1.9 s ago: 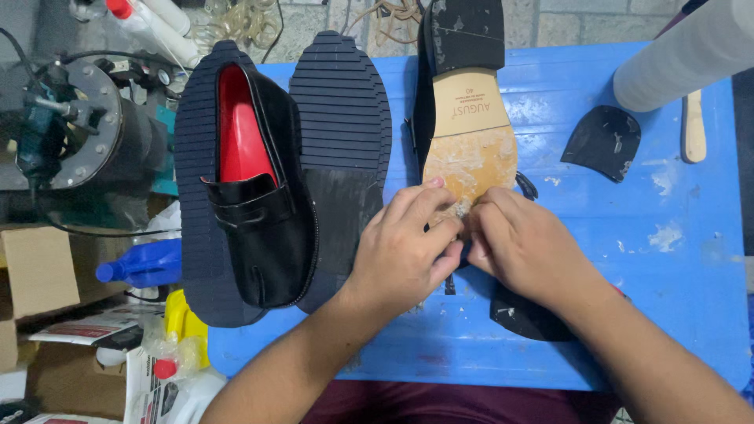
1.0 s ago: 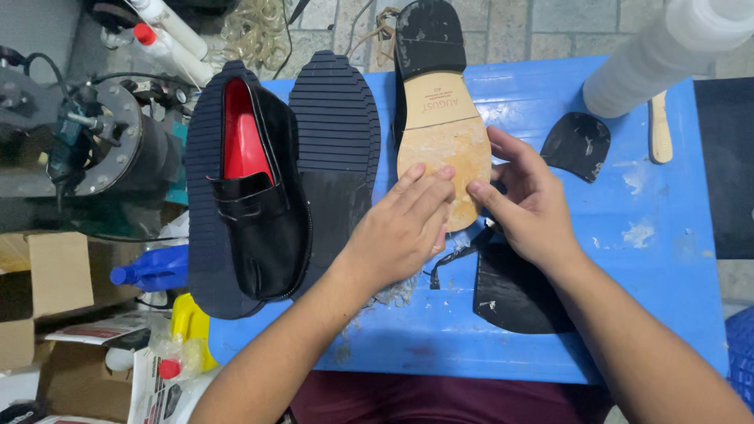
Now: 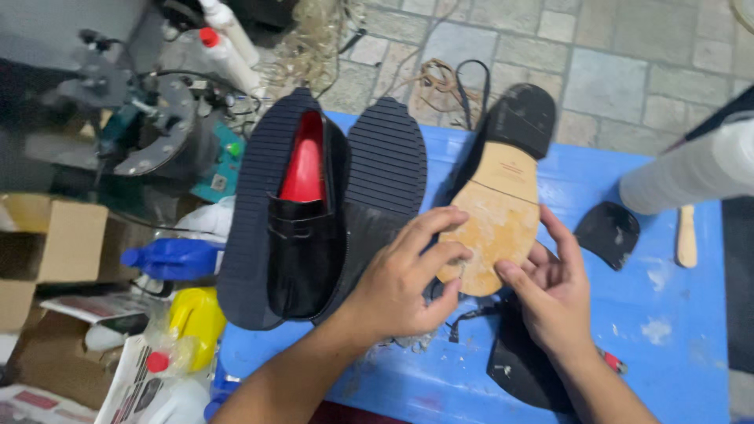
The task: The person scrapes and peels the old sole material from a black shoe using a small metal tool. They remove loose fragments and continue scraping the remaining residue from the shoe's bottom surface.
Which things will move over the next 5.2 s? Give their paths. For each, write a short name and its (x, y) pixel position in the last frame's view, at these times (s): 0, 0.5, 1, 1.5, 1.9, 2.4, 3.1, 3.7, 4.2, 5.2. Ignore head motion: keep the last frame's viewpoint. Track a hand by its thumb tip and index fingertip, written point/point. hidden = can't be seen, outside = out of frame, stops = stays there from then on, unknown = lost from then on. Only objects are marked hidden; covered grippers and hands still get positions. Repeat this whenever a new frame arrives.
black shoe with tan sole: (501, 186) (532, 192) (521, 194) (528, 192) (528, 192) (529, 194) (530, 192) (531, 190) (529, 184) (486, 204)
red and silver utility knife: (603, 358) (603, 358) (603, 358) (603, 358) (603, 358) (603, 358) (603, 358) (603, 358) (597, 352) (587, 342)
left hand: (455, 281)/(462, 257) (459, 277)/(468, 256) (450, 273)/(447, 261) (455, 283)/(456, 246) (455, 276)/(459, 260) (450, 271)/(453, 261) (454, 276)/(462, 252) (446, 271)/(442, 262) (437, 249)/(434, 248) (468, 251)/(436, 191)
right hand: (506, 267)/(540, 208) (513, 272)/(568, 219) (504, 276)/(559, 223) (512, 272)/(564, 221) (508, 273)/(563, 221) (508, 273)/(562, 223) (512, 273)/(566, 221) (505, 274)/(564, 224) (529, 266)/(567, 215) (551, 348)/(562, 322)

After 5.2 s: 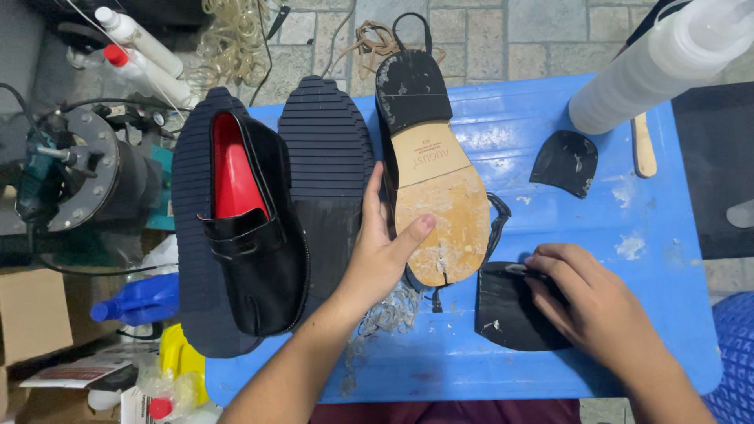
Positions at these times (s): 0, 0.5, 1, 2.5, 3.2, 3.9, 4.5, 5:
black shoe with tan sole: (431, 167) (441, 169) (440, 171) (437, 171) (459, 173) (490, 158) (491, 157) (484, 156)
red and silver utility knife: (554, 278) (527, 308) (530, 303) (516, 295) (590, 270) stops
left hand: (425, 220)/(380, 167) (438, 217)/(388, 169) (441, 220)/(389, 171) (434, 221)/(389, 172) (426, 222)/(414, 166) (441, 280)/(428, 233) (418, 243)/(417, 238) (418, 242)/(416, 246)
right hand: (529, 289)/(532, 262) (482, 308)/(474, 274) (481, 304)/(468, 262) (481, 305)/(464, 269) (516, 257)/(520, 204) (477, 225)/(489, 174) (469, 222)/(487, 175) (469, 216)/(474, 177)

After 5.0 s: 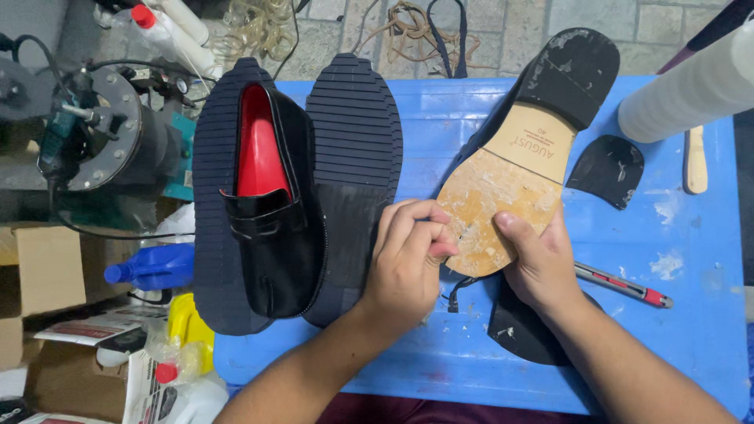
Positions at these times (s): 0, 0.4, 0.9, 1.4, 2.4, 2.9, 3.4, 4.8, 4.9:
black shoe with tan sole: (528, 153) (528, 150) (540, 144) (551, 139) (416, 208) (434, 190) (439, 190) (433, 171) (432, 171)
left hand: (448, 238)/(447, 243) (442, 235)/(438, 240) (447, 247)/(443, 227) (444, 235)/(437, 231) (492, 284)/(509, 260) (546, 253)/(539, 236) (570, 250)/(570, 219) (543, 152)/(543, 144) (544, 153)/(545, 147)
right hand: (504, 216)/(512, 174) (511, 215)/(517, 171) (506, 218)/(535, 167) (490, 229)/(588, 163) (520, 208)/(498, 182) (547, 193)/(509, 170) (564, 182)/(540, 171) (529, 234)/(531, 210) (528, 233)/(530, 212)

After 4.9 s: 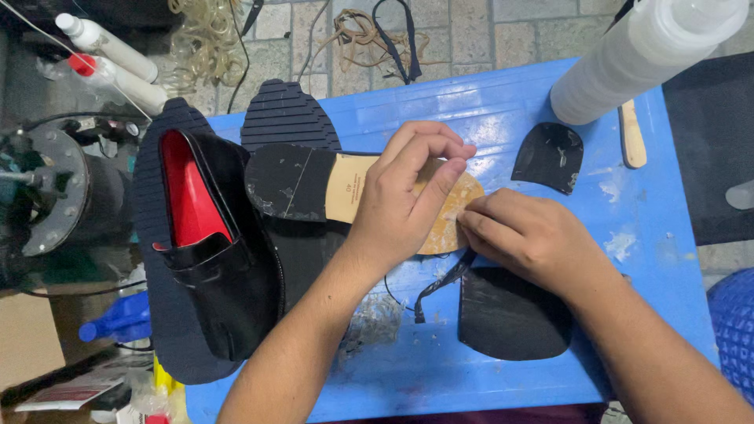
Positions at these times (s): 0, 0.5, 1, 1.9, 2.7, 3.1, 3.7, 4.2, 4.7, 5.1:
red and silver utility knife: hidden hidden (572, 262) (554, 210) (535, 206) (531, 204) (525, 205) (552, 205) (561, 214) (575, 229)
left hand: (458, 165)/(460, 158) (464, 163)/(463, 154) (454, 184)/(450, 174) (432, 180)/(436, 136) (434, 181)/(437, 137) (431, 180)/(437, 138) (432, 180)/(436, 138) (439, 198)/(448, 162) (466, 224)/(463, 212) (460, 208)/(454, 200)
right hand: (470, 238)/(466, 218) (499, 208)/(509, 196) (520, 283)/(529, 262) (490, 229)/(486, 213) (477, 223)/(469, 205) (478, 225)/(454, 206) (487, 211)/(470, 188) (508, 205)/(494, 180) (506, 208)/(503, 190) (477, 224)/(475, 208)

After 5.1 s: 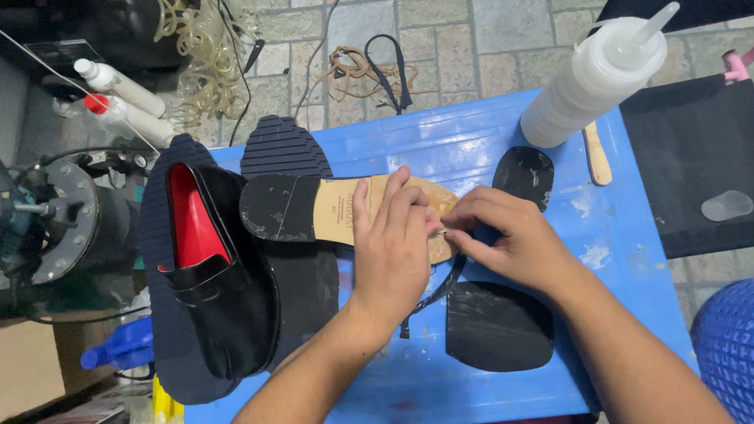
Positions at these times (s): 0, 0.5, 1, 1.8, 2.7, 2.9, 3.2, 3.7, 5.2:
red and silver utility knife: (540, 240) (555, 260) (555, 260) (555, 260) (555, 260) (555, 260) hidden hidden hidden
left hand: (436, 223)/(429, 215) (437, 221)/(430, 214) (436, 237)/(436, 211) (423, 207)/(424, 203) (437, 239)/(437, 223) (437, 233)/(438, 221) (445, 239)/(443, 220) (416, 222)/(413, 200) (406, 306)/(376, 248)
right hand: (453, 238)/(450, 223) (441, 234)/(445, 218) (448, 220)/(453, 216) (451, 234)/(452, 217) (448, 238)/(456, 223) (450, 238)/(458, 225) (460, 234)/(465, 223) (469, 222)/(485, 219) (448, 258)/(447, 199)

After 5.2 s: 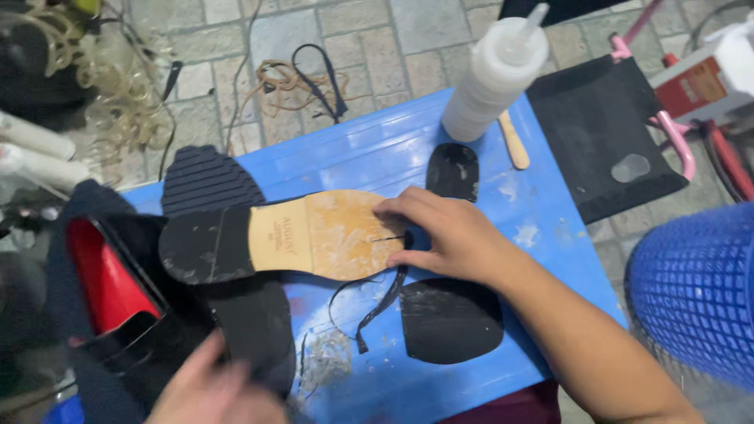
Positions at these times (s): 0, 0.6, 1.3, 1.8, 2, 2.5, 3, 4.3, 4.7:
red and silver utility knife: hidden hidden (430, 234) (432, 228) (432, 226) (429, 225) (450, 200) (468, 234) (468, 234)
left hand: (352, 324)/(308, 274) (305, 366)/(244, 334) (371, 298)/(336, 189) (369, 267)/(339, 185) (370, 267)/(340, 185) (379, 277)/(343, 187) (381, 276)/(343, 190) (323, 227)/(315, 220) (354, 249)/(348, 222)
right hand: (390, 265)/(378, 208) (389, 264)/(374, 207) (402, 247)/(395, 231) (398, 252)/(382, 236) (398, 250)/(376, 233) (399, 240)/(381, 228) (414, 208)/(403, 190) (363, 243)/(366, 227) (377, 235)/(381, 223)

